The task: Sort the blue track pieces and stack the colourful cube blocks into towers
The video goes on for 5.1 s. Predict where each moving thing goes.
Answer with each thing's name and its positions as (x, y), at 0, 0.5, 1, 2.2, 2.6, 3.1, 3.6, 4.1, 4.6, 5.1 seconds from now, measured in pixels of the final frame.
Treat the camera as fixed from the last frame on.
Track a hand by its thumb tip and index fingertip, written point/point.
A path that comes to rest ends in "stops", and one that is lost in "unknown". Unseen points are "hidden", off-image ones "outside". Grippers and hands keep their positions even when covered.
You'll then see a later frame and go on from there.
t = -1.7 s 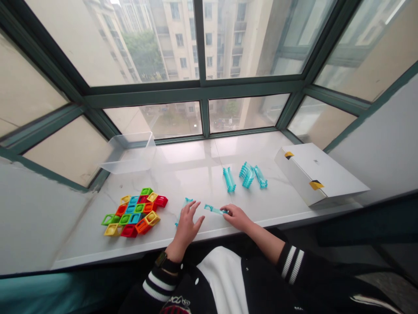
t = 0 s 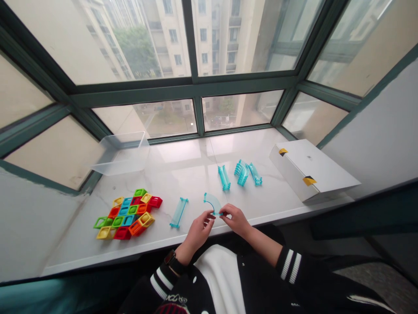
curved translucent blue track piece: (213, 202) (227, 184) (249, 164) (242, 170) (241, 170) (245, 172) stops
straight translucent blue track piece: (179, 213) (179, 213) (179, 213) (179, 213) (179, 213) (179, 213) (179, 213) (196, 205) (199, 207) (216, 200)
left hand: (213, 220)/(214, 213) (225, 214)/(226, 200) (241, 193)/(241, 190) (244, 185)/(241, 171) (244, 184)/(241, 171) (204, 182)/(201, 172) (170, 222)/(170, 220) (198, 215)/(199, 212) (205, 221)/(207, 215) (217, 222)/(218, 208)
right hand: (222, 216)/(220, 216) (233, 200)/(233, 200) (250, 175)/(249, 174) (247, 175)/(246, 174) (247, 175)/(245, 173) (248, 197)/(245, 194) (243, 206)/(239, 207) (223, 216)/(217, 207) (214, 213)/(208, 212) (227, 211)/(223, 212)

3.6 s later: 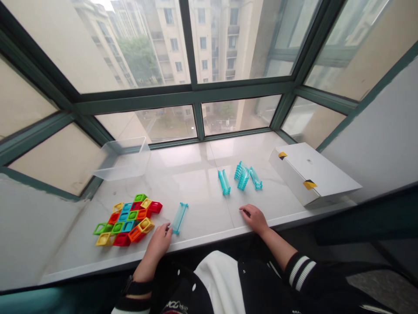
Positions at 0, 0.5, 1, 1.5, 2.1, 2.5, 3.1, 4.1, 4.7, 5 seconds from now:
straight translucent blue track piece: (180, 218) (197, 209) (199, 212) (216, 205) (223, 180) stops
left hand: (170, 228)/(170, 225) (199, 220)/(199, 218) (205, 226)/(208, 220) (218, 228)/(218, 213) (225, 205)/(222, 189) (227, 202)/(223, 186) stops
right hand: (243, 211)/(240, 211) (223, 221)/(217, 211) (214, 218)/(208, 217) (227, 216)/(223, 217) (230, 190)/(226, 187) (231, 188)/(227, 185) (231, 187)/(226, 184) (230, 188)/(226, 184) (233, 193)/(229, 185) (233, 194)/(230, 185)

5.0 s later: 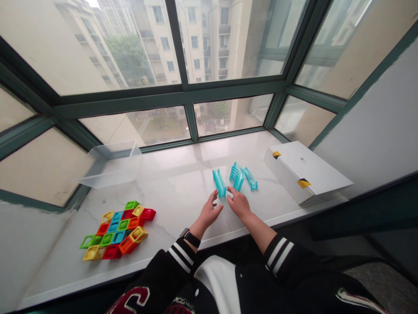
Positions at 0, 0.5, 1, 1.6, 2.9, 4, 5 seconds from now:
cluster of colourful cube blocks: (118, 232) (118, 232) (118, 232) (118, 232) (141, 225) (178, 221) (177, 223)
red cube block: (149, 215) (149, 215) (149, 215) (149, 215) (167, 212) (203, 211) (219, 216)
yellow cube block: (138, 210) (138, 210) (138, 210) (138, 210) (157, 208) (194, 208) (200, 212)
green cube block: (87, 242) (87, 242) (87, 242) (87, 242) (112, 235) (152, 227) (152, 232)
left hand: (224, 206)/(217, 189) (214, 210)/(211, 199) (183, 232)/(182, 225) (174, 235)/(177, 235) (149, 215)/(139, 210) (197, 218)/(194, 205) (203, 221)/(199, 210)
right hand: (229, 196)/(226, 187) (233, 202)/(229, 195) (234, 210)/(229, 208) (235, 217)/(230, 212) (234, 216)/(229, 213) (221, 217)/(216, 209) (219, 221)/(220, 211)

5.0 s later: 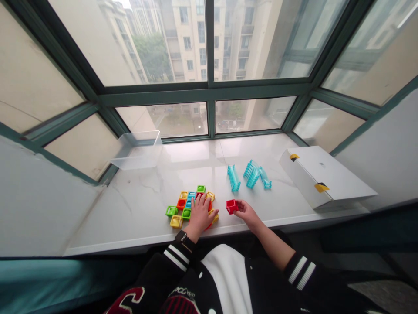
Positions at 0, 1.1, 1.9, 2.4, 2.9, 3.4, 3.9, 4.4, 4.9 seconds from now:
red cube block: (231, 207) (228, 207) (229, 207) (241, 204) (257, 196) stops
left hand: (216, 210)/(212, 199) (226, 215)/(225, 202) (229, 216)/(225, 203) (217, 208)/(216, 199) (206, 207)/(205, 199) (207, 208)/(207, 202) (207, 208)/(207, 202) (208, 208)/(207, 202) (211, 211)/(208, 201)
right hand: (232, 210)/(233, 202) (228, 211)/(227, 200) (227, 216)/(228, 199) (238, 211)/(240, 196) (254, 200)/(258, 190) (253, 200)/(257, 189) (253, 200)/(257, 189) (254, 200)/(259, 190) (224, 207)/(222, 193)

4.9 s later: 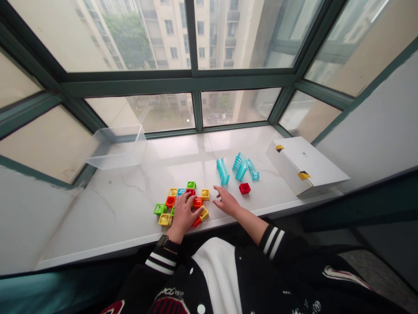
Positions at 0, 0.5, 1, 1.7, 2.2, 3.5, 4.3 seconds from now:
yellow cube block: (205, 194) (215, 194) (218, 200) (209, 205) (212, 209) (227, 189) (227, 190)
left hand: (201, 207)/(197, 197) (194, 207)/(191, 198) (206, 207)/(203, 194) (209, 207)/(208, 200) (213, 206)/(211, 205) (200, 204)/(202, 201) (201, 204)/(202, 201)
right hand: (214, 201)/(212, 187) (216, 199)/(215, 191) (220, 204)/(219, 197) (213, 216)/(215, 194) (213, 216)/(211, 201) (226, 195)/(227, 186) (226, 195)/(227, 185)

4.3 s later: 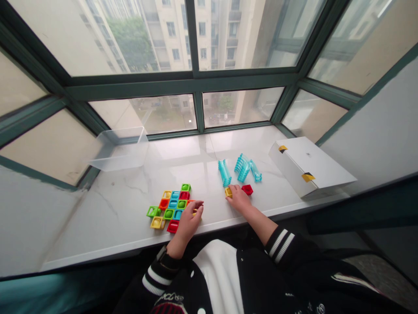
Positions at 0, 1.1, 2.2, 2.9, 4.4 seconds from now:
cluster of colourful cube blocks: (174, 208) (174, 208) (177, 209) (184, 205) (184, 204)
green cube block: (153, 212) (153, 212) (152, 212) (160, 213) (164, 213)
left hand: (202, 207)/(204, 204) (180, 206)/(181, 202) (173, 217)/(173, 210) (171, 216)/(173, 208) (163, 216)/(167, 206)
right hand: (228, 197)/(229, 187) (248, 187)/(247, 181) (208, 227)/(198, 215) (212, 216)/(204, 207) (212, 217)/(205, 214)

